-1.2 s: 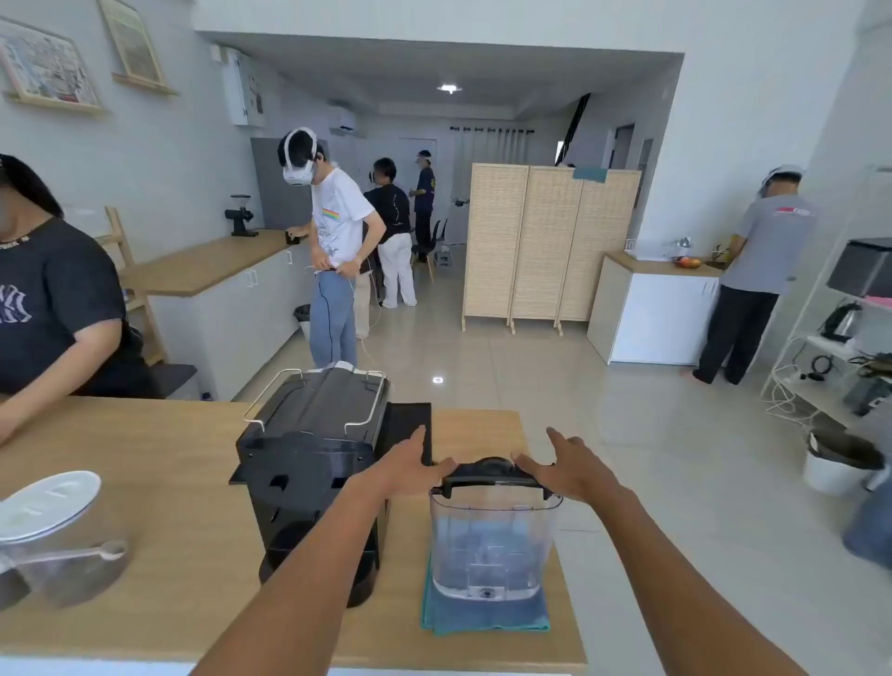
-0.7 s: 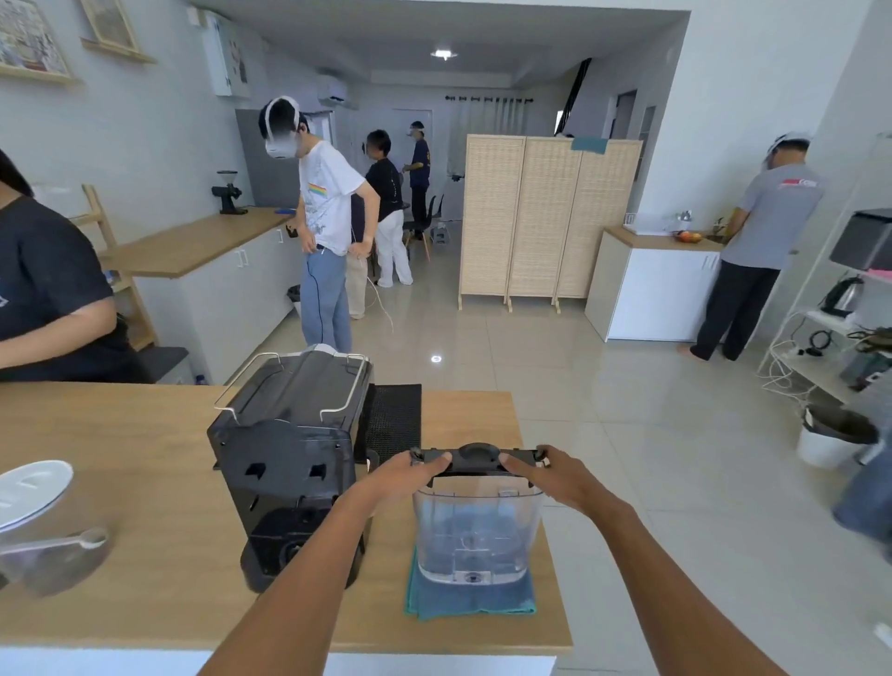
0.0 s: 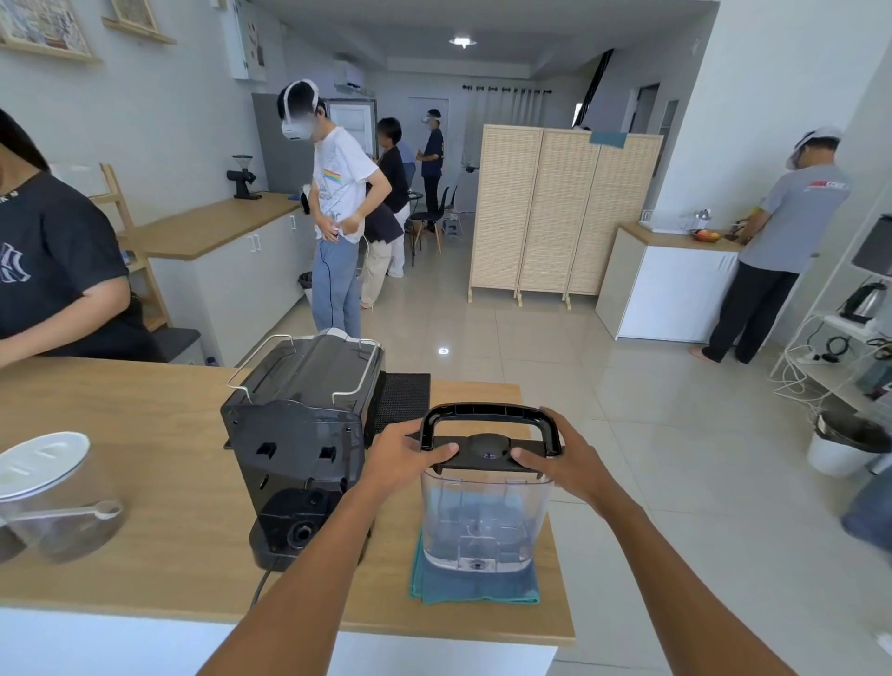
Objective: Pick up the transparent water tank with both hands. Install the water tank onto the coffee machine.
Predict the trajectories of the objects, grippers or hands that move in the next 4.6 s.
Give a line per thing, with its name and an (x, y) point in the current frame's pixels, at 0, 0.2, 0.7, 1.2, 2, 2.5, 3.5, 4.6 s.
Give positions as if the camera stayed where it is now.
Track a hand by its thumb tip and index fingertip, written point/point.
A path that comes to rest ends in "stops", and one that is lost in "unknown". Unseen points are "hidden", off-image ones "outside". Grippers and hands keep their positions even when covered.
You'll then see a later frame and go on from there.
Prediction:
transparent water tank with black lid: (482, 503) (482, 505) (482, 506) (483, 507) (483, 507) (484, 505) (396, 475) (246, 463)
left hand: (458, 449)/(451, 432) (456, 448)/(449, 433) (465, 431)/(451, 409) (449, 411)/(457, 411) (458, 458)/(437, 419) (468, 490)/(438, 420) (369, 471)/(340, 399) (231, 446)/(206, 385)
right hand: (511, 452)/(532, 414) (513, 452)/(533, 412) (518, 430)/(535, 410) (528, 412)/(542, 412) (521, 469)/(536, 429) (514, 491)/(541, 431) (430, 484)/(468, 392) (294, 465)/(341, 384)

